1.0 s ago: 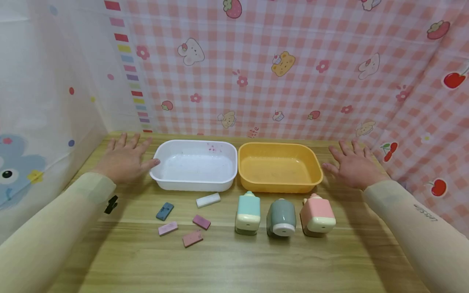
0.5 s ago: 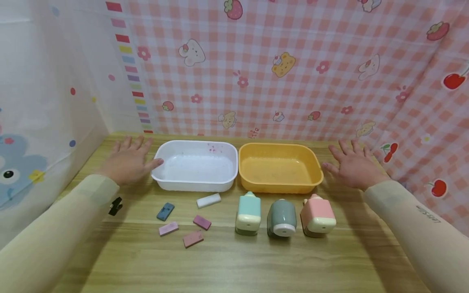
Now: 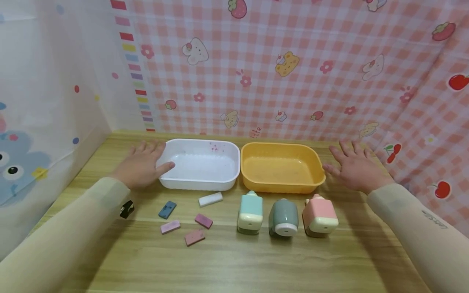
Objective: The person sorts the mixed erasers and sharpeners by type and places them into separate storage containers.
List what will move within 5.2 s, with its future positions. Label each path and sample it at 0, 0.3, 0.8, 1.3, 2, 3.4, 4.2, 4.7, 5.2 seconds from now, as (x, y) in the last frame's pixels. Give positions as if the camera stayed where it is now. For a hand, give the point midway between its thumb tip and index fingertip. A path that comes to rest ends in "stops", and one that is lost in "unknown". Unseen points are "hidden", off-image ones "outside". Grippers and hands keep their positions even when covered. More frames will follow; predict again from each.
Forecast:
pink and cream pencil sharpener: (320, 216) (320, 216) (320, 216) (320, 216) (320, 216) (319, 216) (323, 209) (320, 197) (302, 178)
right hand: (321, 155) (317, 157) (305, 158) (304, 174) (309, 211) (311, 214) (312, 209) (308, 197) (292, 184)

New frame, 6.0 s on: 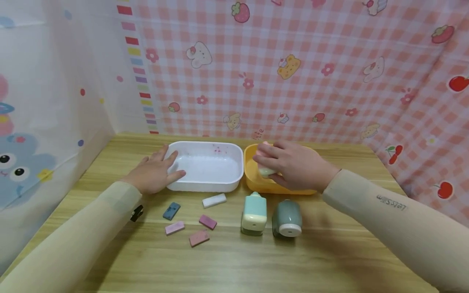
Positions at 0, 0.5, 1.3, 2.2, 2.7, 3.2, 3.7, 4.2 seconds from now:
pink and cream pencil sharpener: (267, 161) (249, 157) (218, 153) (191, 160) (188, 162) (193, 163) stops
right hand: (259, 168) (242, 164) (213, 159) (188, 164) (185, 164) (189, 165) (186, 162) (192, 158)

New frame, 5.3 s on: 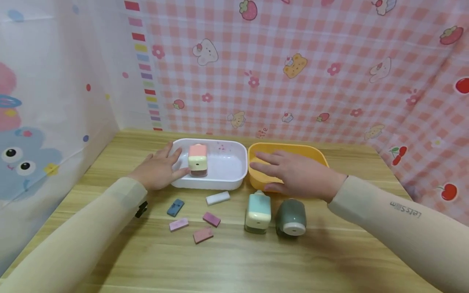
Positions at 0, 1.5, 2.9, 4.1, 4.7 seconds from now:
right hand: (255, 177) (286, 201) (286, 219) stops

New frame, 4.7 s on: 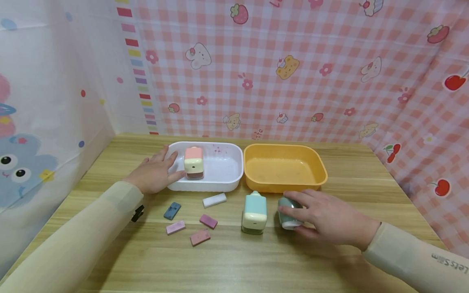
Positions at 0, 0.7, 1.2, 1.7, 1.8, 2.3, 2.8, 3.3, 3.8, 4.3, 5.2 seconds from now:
gray-green rounded pencil sharpener: (289, 212) (287, 192) (272, 175) (257, 167) (252, 165) (233, 158) (223, 157) (216, 158) (212, 160) stops
right hand: (283, 216) (282, 200) (268, 185) (254, 177) (249, 175) (230, 167) (220, 167) (212, 165) stops

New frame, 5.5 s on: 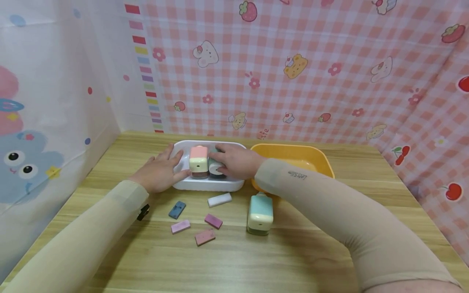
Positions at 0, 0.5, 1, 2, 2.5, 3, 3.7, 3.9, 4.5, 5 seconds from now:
right hand: (212, 162) (213, 162) (228, 163) (251, 198) (254, 213) stops

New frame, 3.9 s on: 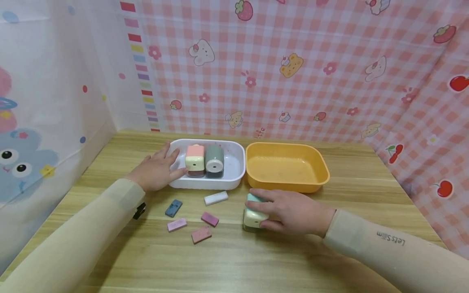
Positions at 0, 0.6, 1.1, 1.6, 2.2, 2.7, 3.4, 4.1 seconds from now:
mint and cream pencil sharpener: (256, 211) (256, 211) (256, 211) (256, 210) (257, 207) (256, 199) (253, 176) (241, 158)
right hand: (250, 212) (250, 212) (250, 211) (250, 213) (250, 211) (250, 203) (247, 181) (235, 161)

